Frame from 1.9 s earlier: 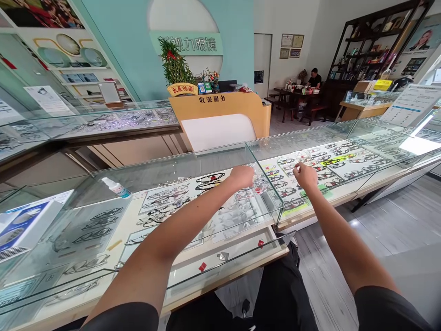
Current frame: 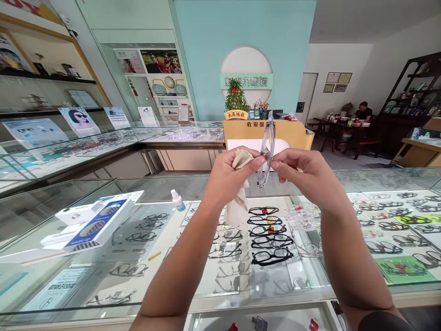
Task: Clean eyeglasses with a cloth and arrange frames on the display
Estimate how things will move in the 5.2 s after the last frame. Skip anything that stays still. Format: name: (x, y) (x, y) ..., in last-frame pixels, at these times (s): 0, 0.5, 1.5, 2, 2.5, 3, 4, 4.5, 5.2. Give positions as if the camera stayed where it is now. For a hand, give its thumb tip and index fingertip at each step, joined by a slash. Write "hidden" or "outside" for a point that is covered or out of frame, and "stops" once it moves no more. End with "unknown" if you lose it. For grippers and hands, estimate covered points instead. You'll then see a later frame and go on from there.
clear-framed eyeglasses: (267, 153) (266, 154) (254, 151) (263, 154) (265, 152) (239, 138) (264, 148) (268, 148) (280, 207)
beige cleaning cloth: (238, 188) (238, 189) (220, 184) (233, 188) (238, 186) (231, 178) (224, 207) (143, 259) (147, 259)
left hand: (266, 159)/(260, 162) (268, 161)/(261, 164) (248, 159)/(243, 165) (260, 162)/(254, 166) (261, 158)/(257, 162) (233, 139)/(232, 146) (259, 161)/(254, 159) (173, 200)/(169, 193) (193, 196)/(187, 196)
right hand: (268, 163)/(272, 172) (263, 167)/(274, 177) (294, 145)/(296, 149) (267, 154)/(276, 145) (283, 159)/(278, 131) (270, 159)/(270, 162) (246, 178)/(245, 159) (253, 180)/(246, 164) (268, 228)/(265, 217)

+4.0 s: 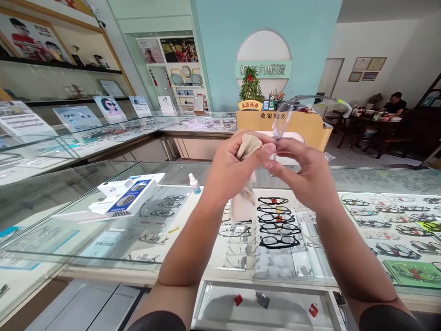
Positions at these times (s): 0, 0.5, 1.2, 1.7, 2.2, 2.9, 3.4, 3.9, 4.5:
clear-framed eyeglasses: (281, 133) (286, 132) (291, 195) (295, 199) (280, 207) (267, 212) (281, 205) (283, 202) (279, 205)
beige cleaning cloth: (245, 179) (168, 226) (171, 228) stops
small spray bottle: (194, 184) (194, 184) (195, 180) (249, 213) (248, 225) (255, 225) (261, 232) (205, 192) (193, 195)
left hand: (275, 145)/(270, 144) (192, 181)/(188, 175) (208, 180)/(202, 179) (252, 202)/(256, 207) (242, 198)/(250, 227) (255, 203)/(257, 227) (269, 216)/(259, 236) (214, 184)/(213, 189) (199, 198)/(194, 190)
right hand: (262, 162)/(261, 144) (268, 163)/(263, 148) (278, 212)/(275, 203) (287, 211)/(281, 204) (282, 219)/(271, 219) (272, 229)/(260, 235) (286, 214)/(269, 216) (287, 213)/(271, 215) (282, 219)/(268, 219)

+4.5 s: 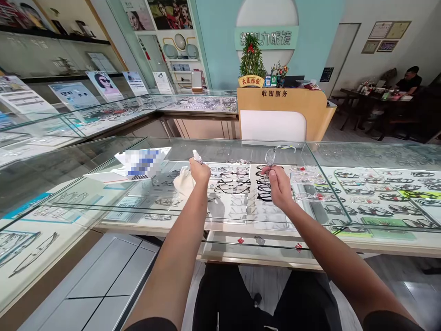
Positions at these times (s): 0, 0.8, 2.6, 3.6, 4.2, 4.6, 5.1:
clear-framed eyeglasses: (271, 163) (269, 169) (275, 170) (277, 172) (273, 175) stops
beige cleaning cloth: (183, 182) (179, 181) (219, 197) (263, 175) (271, 183) (267, 190) (271, 190)
left hand: (203, 166)/(198, 159) (186, 185)/(177, 175) (225, 171)/(221, 173) (261, 161)/(256, 158) (265, 171)/(263, 177) (268, 171)/(261, 169) (264, 168)/(261, 168)
right hand: (272, 172)/(262, 175) (270, 178)/(261, 182) (276, 180)/(265, 182) (278, 179)/(268, 183) (274, 182)/(264, 188) (270, 186)/(262, 196) (271, 183)/(261, 193)

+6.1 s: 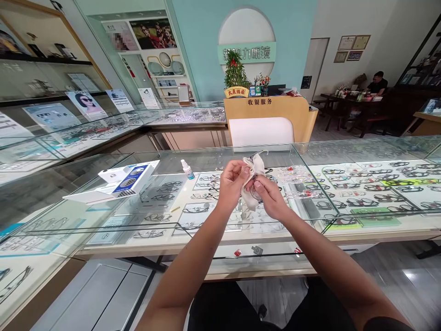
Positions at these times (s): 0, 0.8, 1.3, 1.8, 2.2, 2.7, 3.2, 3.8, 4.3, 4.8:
clear-framed eyeglasses: (256, 174) (253, 167) (248, 107) (250, 111) (251, 110) (250, 111) (249, 109) (247, 107) (254, 91) (253, 92)
beige cleaning cloth: (252, 181) (247, 178) (240, 127) (241, 128) (246, 128) (242, 127) (240, 125) (238, 124) (244, 131) (251, 132)
left hand: (251, 169)/(245, 168) (255, 168)/(253, 165) (254, 112)/(244, 104) (248, 105)/(238, 113) (249, 110)/(244, 108) (245, 108)/(243, 111) (242, 102)/(241, 106) (225, 87)/(235, 101) (240, 96)/(249, 107) (248, 99)/(251, 114)
right hand: (255, 182)/(249, 193) (256, 174)/(251, 187) (249, 110)/(250, 135) (248, 111)/(252, 134) (251, 108)/(255, 132) (250, 110)/(253, 131) (249, 106)/(251, 128) (245, 100)/(242, 123) (255, 93)/(244, 103) (251, 91)/(240, 102)

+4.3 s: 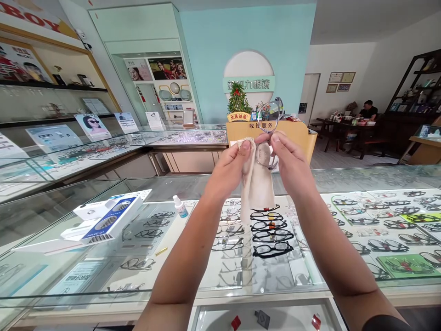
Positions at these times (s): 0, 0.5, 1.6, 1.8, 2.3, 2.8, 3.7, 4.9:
clear-framed eyeglasses: (270, 133) (269, 134) (261, 134) (262, 132) (271, 131) (270, 133) (282, 136) (270, 152)
beige cleaning cloth: (256, 177) (264, 179) (262, 174) (260, 173) (263, 170) (261, 173) (226, 172) (227, 164)
left hand: (253, 139)/(262, 147) (262, 143)/(264, 155) (277, 161)/(267, 142) (273, 152)/(266, 146) (269, 153)/(268, 151) (263, 148)/(265, 155) (235, 135)/(238, 150) (263, 163)/(246, 134)
right hand: (271, 135)/(257, 146) (268, 135)/(251, 144) (266, 135)/(247, 141) (269, 133)/(245, 139) (270, 134)/(253, 136) (269, 135)/(252, 138) (287, 130)/(275, 150) (282, 144)/(279, 150)

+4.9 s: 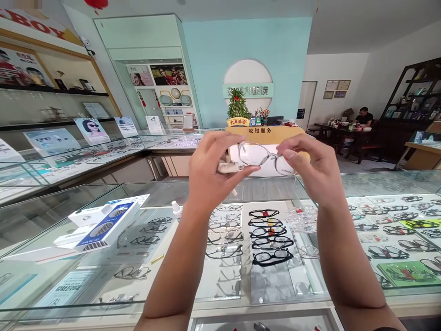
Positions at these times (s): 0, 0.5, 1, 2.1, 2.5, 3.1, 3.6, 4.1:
clear-framed eyeglasses: (270, 159) (260, 140) stops
beige cleaning cloth: (228, 171) (215, 169) (224, 172) (228, 172) (228, 173) (230, 184) stops
left hand: (263, 170)/(247, 141) (249, 155)/(226, 130) (250, 153)/(231, 139) (252, 153)/(235, 139) (253, 153)/(235, 140) (258, 151)/(234, 143) stops
right hand: (282, 152)/(279, 157) (279, 155)/(290, 130) (277, 151)/(286, 132) (279, 152)/(289, 135) (281, 151)/(289, 132) (278, 150)/(286, 132) (279, 152)/(286, 138) (279, 153)/(286, 137)

